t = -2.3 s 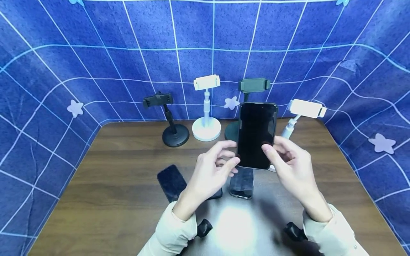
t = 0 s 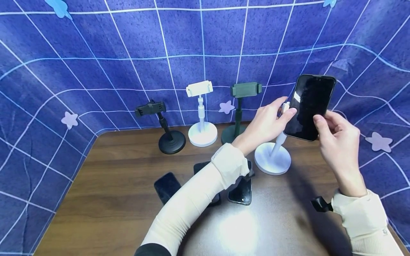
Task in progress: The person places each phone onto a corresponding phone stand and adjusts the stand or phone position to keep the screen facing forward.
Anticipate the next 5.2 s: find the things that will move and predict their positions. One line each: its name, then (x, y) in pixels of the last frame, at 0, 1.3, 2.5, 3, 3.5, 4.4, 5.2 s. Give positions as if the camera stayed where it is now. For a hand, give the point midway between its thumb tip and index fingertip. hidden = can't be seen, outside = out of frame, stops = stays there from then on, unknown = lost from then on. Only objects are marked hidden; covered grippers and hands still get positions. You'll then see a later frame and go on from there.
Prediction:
large black smartphone: (309, 107) (307, 107) (303, 108) stops

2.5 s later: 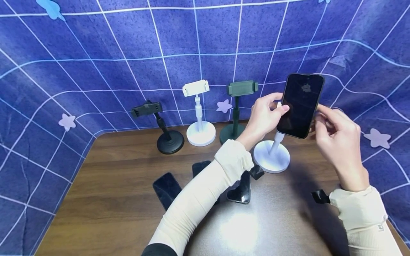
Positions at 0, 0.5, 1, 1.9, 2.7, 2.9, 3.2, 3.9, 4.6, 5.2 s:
left hand: (283, 102) (284, 102) (281, 102) (280, 102) (280, 101) (281, 101) (281, 102) (281, 101) (283, 102) (274, 117)
right hand: (313, 111) (309, 111) (307, 112) (309, 116) (309, 115) (307, 115) (305, 114) (304, 114) (305, 113) (295, 133)

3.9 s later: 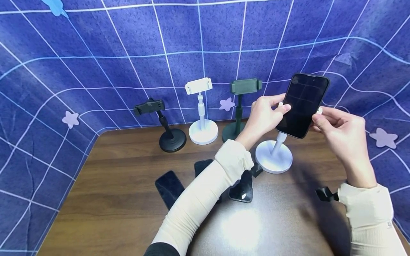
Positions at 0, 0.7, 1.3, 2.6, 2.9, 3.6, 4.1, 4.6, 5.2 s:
left hand: (285, 100) (287, 100) (278, 116) (226, 138) (221, 137) (228, 138) (235, 145) (236, 151) (236, 149)
right hand: (309, 113) (309, 112) (299, 132) (262, 149) (257, 145) (243, 133) (236, 122) (234, 113) (231, 111)

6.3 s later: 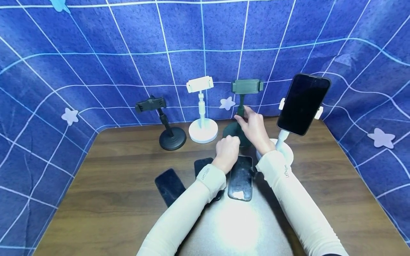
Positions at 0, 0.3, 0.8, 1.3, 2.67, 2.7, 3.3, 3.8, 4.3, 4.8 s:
dark green phone stand: (241, 111) (241, 111) (241, 112) (242, 114) (239, 122) stops
left hand: (232, 145) (231, 146) (231, 145) (232, 145) (228, 153) (228, 153) (228, 158) (231, 163) (229, 166) (231, 168)
right hand: (232, 113) (232, 114) (233, 115) (234, 117) (230, 123) (230, 123) (229, 125) (231, 126) stops

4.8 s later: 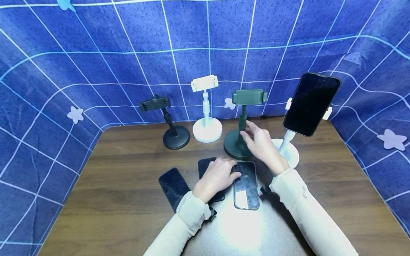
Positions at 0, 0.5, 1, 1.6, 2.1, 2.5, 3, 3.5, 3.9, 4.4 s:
left hand: (235, 168) (233, 172) (230, 172) (229, 175) (234, 180) (232, 183) (232, 195) (233, 200) (235, 195) (236, 196)
right hand: (238, 126) (240, 139) (240, 147) (242, 151) (244, 156) (246, 158) (245, 165) stops

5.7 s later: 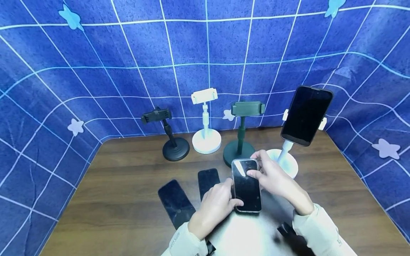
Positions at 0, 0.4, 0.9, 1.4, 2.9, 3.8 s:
smartphone in a clear case: (247, 186) (247, 178) (248, 177) (241, 167) (234, 161) (230, 159)
left hand: (235, 195) (237, 182) (237, 180) (228, 169) (221, 162) (216, 160)
right hand: (246, 165) (249, 160) (251, 157) (243, 152) (233, 151) (231, 155)

